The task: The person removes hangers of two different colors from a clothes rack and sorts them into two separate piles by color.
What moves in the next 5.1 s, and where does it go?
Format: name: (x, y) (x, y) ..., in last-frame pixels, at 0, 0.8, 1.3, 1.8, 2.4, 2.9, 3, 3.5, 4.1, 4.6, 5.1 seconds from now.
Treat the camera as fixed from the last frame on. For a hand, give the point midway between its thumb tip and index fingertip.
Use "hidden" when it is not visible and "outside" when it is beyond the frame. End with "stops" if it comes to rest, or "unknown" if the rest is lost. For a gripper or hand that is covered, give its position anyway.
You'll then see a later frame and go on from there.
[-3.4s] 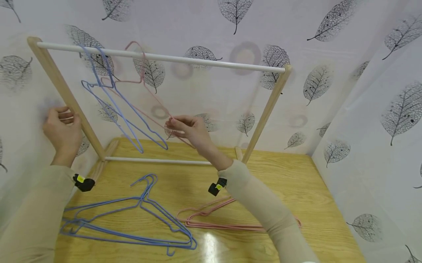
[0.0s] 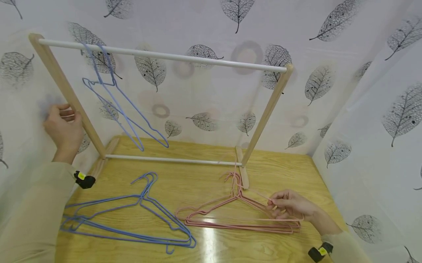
right hand: (272, 204) (273, 209) (273, 200) (260, 184) (233, 168) (204, 153) (199, 149) (173, 135) (151, 125) (142, 126) (146, 123)

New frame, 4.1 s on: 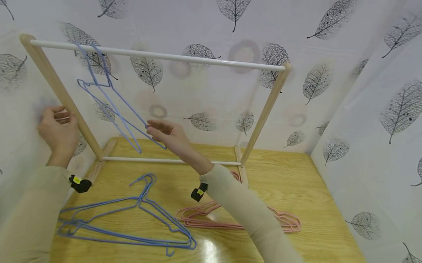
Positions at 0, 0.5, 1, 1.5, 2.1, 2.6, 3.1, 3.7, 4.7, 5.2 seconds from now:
blue wire hanger: (119, 104) (118, 104) (116, 104) (118, 102) (131, 101) (144, 106) (163, 129) (173, 160) (141, 203) (136, 215)
right hand: (148, 127) (139, 128) (143, 124) (149, 120) (163, 119) (180, 126) (196, 148) (202, 173) (170, 210) (164, 220)

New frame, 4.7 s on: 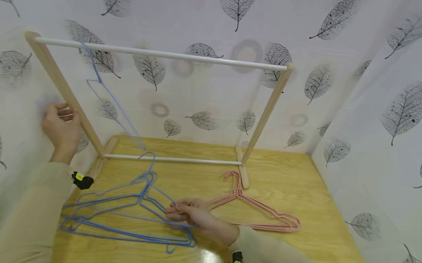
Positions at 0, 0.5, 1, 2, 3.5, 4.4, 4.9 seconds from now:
blue wire hanger: (142, 200) (137, 213) (135, 216) stops
right hand: (171, 208) (165, 218) (165, 225) (169, 192) (135, 123) (134, 121) (143, 115)

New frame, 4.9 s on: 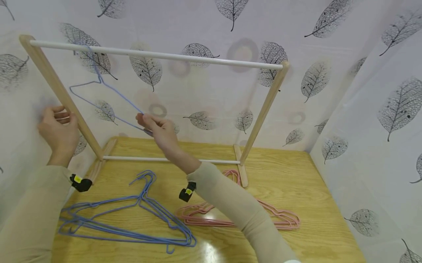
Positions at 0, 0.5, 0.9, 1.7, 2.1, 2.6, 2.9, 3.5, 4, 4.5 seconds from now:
blue wire hanger: (108, 103) (113, 95) (118, 90) (159, 112) (184, 136) (209, 165) (206, 180) (173, 205) (149, 213) (137, 216)
right hand: (140, 116) (150, 111) (162, 109) (204, 126) (226, 147) (247, 172) (242, 186) (208, 208) (183, 213) (171, 217)

